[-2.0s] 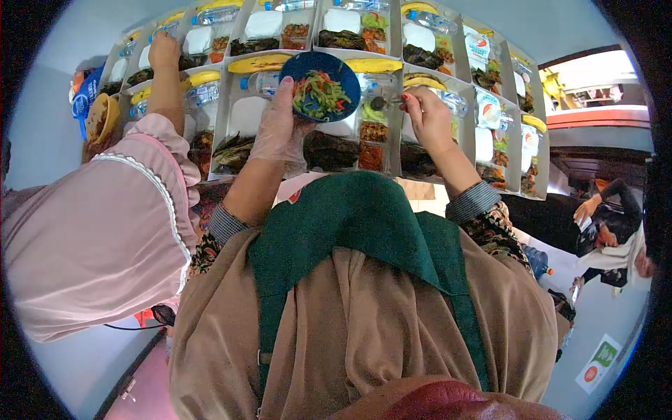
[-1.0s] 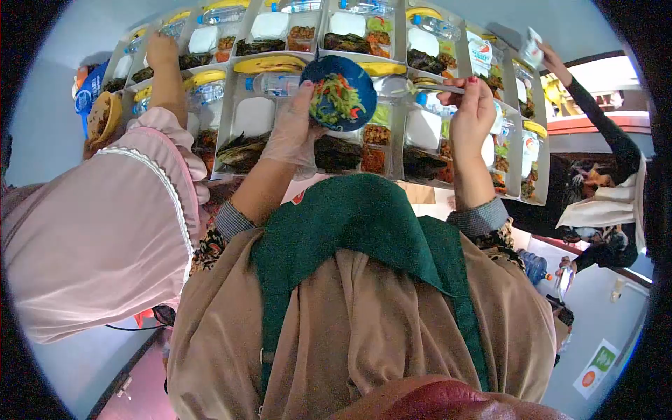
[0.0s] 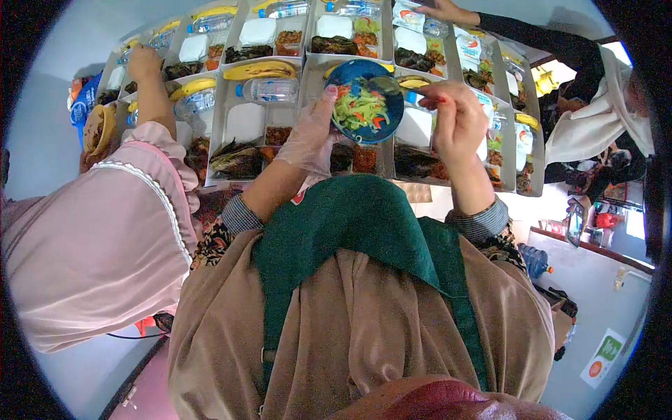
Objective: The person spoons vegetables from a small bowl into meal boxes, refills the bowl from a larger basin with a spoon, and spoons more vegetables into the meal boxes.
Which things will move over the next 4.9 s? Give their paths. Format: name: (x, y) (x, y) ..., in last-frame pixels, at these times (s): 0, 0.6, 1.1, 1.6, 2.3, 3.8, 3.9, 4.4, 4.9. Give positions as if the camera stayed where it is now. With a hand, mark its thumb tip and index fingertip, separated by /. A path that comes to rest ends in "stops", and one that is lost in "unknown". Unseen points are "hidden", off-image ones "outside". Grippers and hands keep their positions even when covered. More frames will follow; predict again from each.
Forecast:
small blue bowl: (364, 102) (369, 104) (368, 106) (367, 105) (372, 112) (317, 116) (315, 114) (313, 108) (313, 105)
metal spoon: (404, 89) (406, 93) (405, 100) (403, 106) (408, 107) (385, 120) (384, 117) (386, 110) (389, 113)
left hand: (327, 87)/(344, 93) (336, 81)/(352, 93) (337, 82)/(353, 95) (334, 82)/(352, 93) (343, 91)/(357, 101) (284, 106)/(301, 107) (283, 103)/(300, 106) (278, 96)/(297, 101) (279, 93)/(295, 98)
right hand: (433, 96)/(429, 94) (435, 70)/(424, 77) (434, 75)/(423, 85) (433, 83)/(423, 91) (443, 86)/(432, 92) (396, 111)/(393, 111) (392, 111)/(393, 108) (403, 100)/(400, 101) (401, 107)/(401, 109)

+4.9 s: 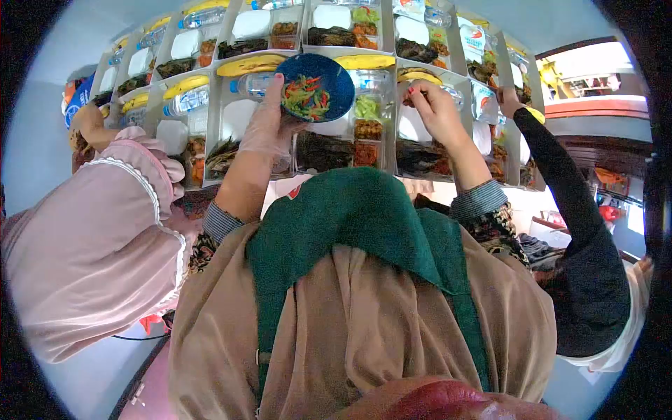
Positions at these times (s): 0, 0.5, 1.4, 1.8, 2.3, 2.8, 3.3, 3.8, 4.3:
small blue bowl: (315, 88) (315, 92) (317, 103) (324, 105) (301, 108) (284, 119) (288, 120) (380, 124) (437, 138)
metal spoon: (399, 99) (385, 96) (391, 106) (401, 90) (329, 100) (307, 113) (319, 112) (408, 132) (444, 154)
left hand: (278, 74)/(295, 81) (279, 79)/(296, 84) (283, 93)/(298, 97) (288, 94)/(306, 97) (255, 108)/(282, 98) (242, 121)/(266, 111) (247, 120)/(270, 110) (351, 102)/(371, 103) (443, 113)/(439, 122)
right hand: (412, 91)/(411, 94) (401, 91)/(399, 93) (406, 103)/(406, 98) (443, 82)/(429, 82) (385, 100)/(388, 99) (377, 106)/(379, 107) (388, 98)/(388, 99) (480, 182)/(477, 186) (429, 244)/(427, 245)

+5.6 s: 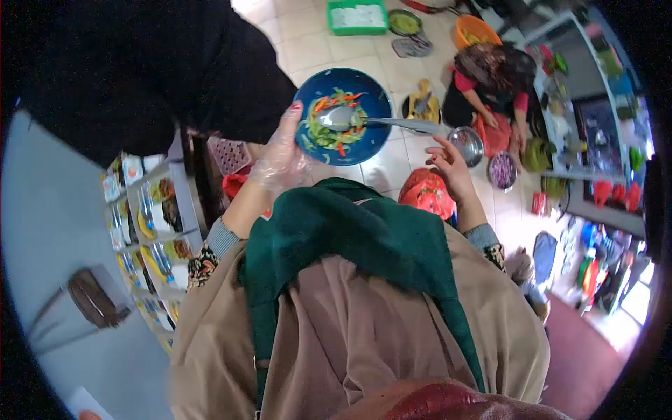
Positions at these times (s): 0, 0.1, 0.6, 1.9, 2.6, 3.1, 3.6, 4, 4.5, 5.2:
small blue bowl: (341, 117) (332, 114) (321, 112) (119, 305) (114, 322) (124, 339) (138, 365) (148, 354) (167, 377) (179, 383)
metal spoon: (378, 121) (365, 115) (382, 126) (119, 324) (109, 306) (103, 312) (99, 317) (101, 313) (117, 282) (131, 309)
left hand: (296, 102)/(324, 103) (285, 104)/(316, 100) (274, 141)/(298, 113) (125, 349)/(130, 298) (123, 356)/(121, 318) (134, 372)/(128, 335) (151, 393)/(144, 365) (160, 381)/(155, 355) (178, 401)/(172, 377) (194, 406)/(185, 382)
right hand: (434, 157)/(436, 139) (416, 139)/(411, 109) (426, 119)/(421, 114) (98, 311)/(97, 301) (86, 281)/(94, 286) (70, 282)/(82, 287) (68, 289)/(80, 294) (68, 288)/(80, 292) (90, 256)/(99, 257) (125, 305)/(121, 299)

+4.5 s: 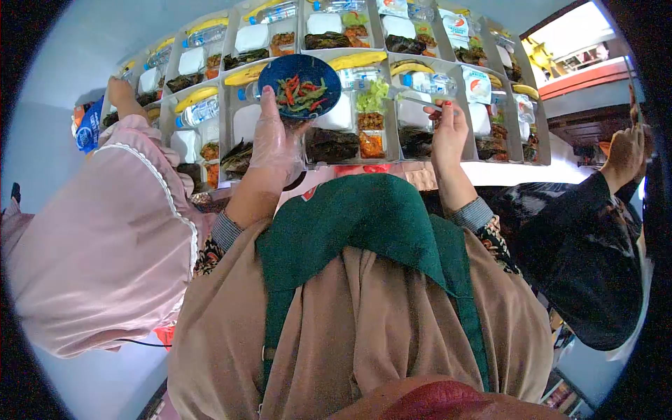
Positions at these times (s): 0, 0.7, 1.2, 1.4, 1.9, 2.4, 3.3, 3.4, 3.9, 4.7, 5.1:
small blue bowl: (299, 88) (289, 100) (294, 94) (293, 93) (297, 94) (296, 87) (294, 86) (293, 82) (294, 83) (294, 88) (296, 89)
metal spoon: (410, 100) (385, 99) (388, 97) (389, 100) (384, 100) (385, 85) (381, 90) (382, 84) (371, 92) (379, 85) (375, 82)
left hand: (267, 87)/(288, 86) (256, 106)/(277, 100) (260, 97)/(283, 95) (260, 95)/(283, 93) (264, 95)/(287, 92) (265, 88)/(285, 90) (262, 87)/(282, 88) (262, 82)/(281, 84) (263, 84)/(283, 85) (263, 89)/(283, 88) (266, 90)/(286, 87)
right hand: (447, 103)/(438, 105) (395, 100)/(399, 98) (399, 102)/(400, 99) (402, 107)/(403, 103) (395, 104)/(396, 99) (399, 91)/(400, 85) (391, 95)/(391, 90) (393, 86)/(393, 82) (384, 94)/(383, 90) (394, 78)/(395, 79) (386, 74)/(391, 74)

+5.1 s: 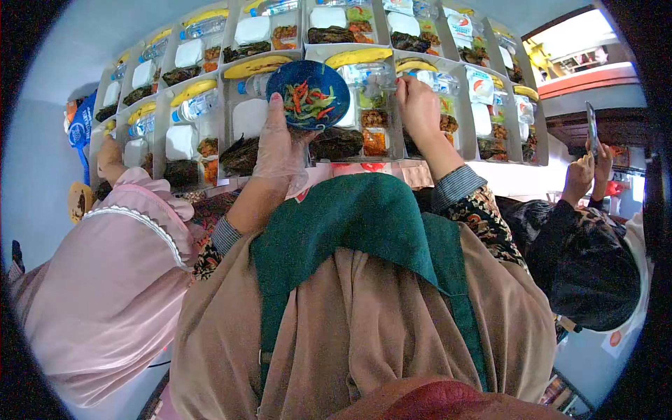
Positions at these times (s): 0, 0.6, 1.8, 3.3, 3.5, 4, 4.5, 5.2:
small blue bowl: (308, 96) (310, 94) (309, 96) (347, 95) (353, 95) (357, 99) (319, 84) (319, 83)
metal spoon: (386, 89) (392, 95) (390, 90) (393, 83) (394, 86) (395, 89) (428, 78) (413, 88)
left hand: (276, 96)/(296, 92) (276, 93)/(298, 92) (277, 96)/(297, 95) (312, 81)/(330, 89) (318, 82)/(334, 90) (332, 89)/(340, 94) (286, 81)/(300, 83) (288, 77)/(304, 79)
right hand: (400, 82)/(404, 82) (408, 93)/(408, 88) (405, 87)/(406, 82) (426, 68)/(421, 70) (427, 65)/(420, 70) (431, 72)/(419, 79) (466, 76)/(452, 80) (425, 84)/(428, 84)

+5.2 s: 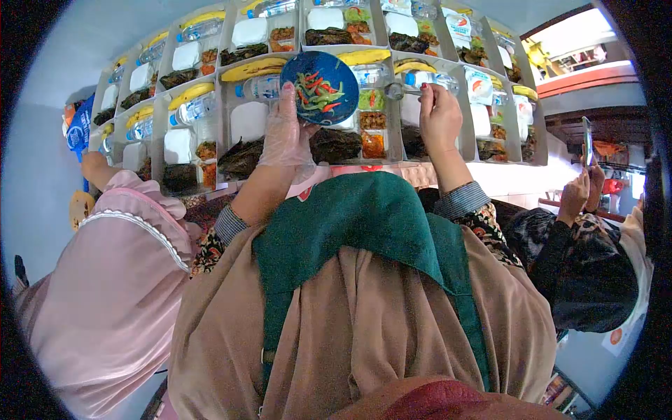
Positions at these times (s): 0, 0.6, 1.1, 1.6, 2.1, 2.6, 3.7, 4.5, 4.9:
small blue bowl: (319, 88) (342, 92) (440, 164) (446, 253) (478, 325) (517, 320) (518, 292) (499, 290) (498, 295)
metal spoon: (413, 92) (394, 74) (494, 188) (459, 300) (484, 353) (525, 346) (500, 326) (481, 316) (481, 317)
left hand: (288, 83)/(304, 84) (302, 86)/(324, 85) (430, 142)/(437, 149) (465, 234)/(450, 235) (496, 312)/(484, 316) (529, 310)/(521, 313) (525, 287)/(520, 284) (507, 285)/(503, 284) (504, 291)/(502, 287)
right hand: (424, 88)/(428, 88) (431, 83)/(427, 79) (504, 194)/(500, 190) (447, 312)/(455, 307) (476, 371)/(477, 364) (522, 358)/(522, 353) (501, 332)/(500, 329) (483, 320)/(481, 318) (482, 321)/(481, 319)

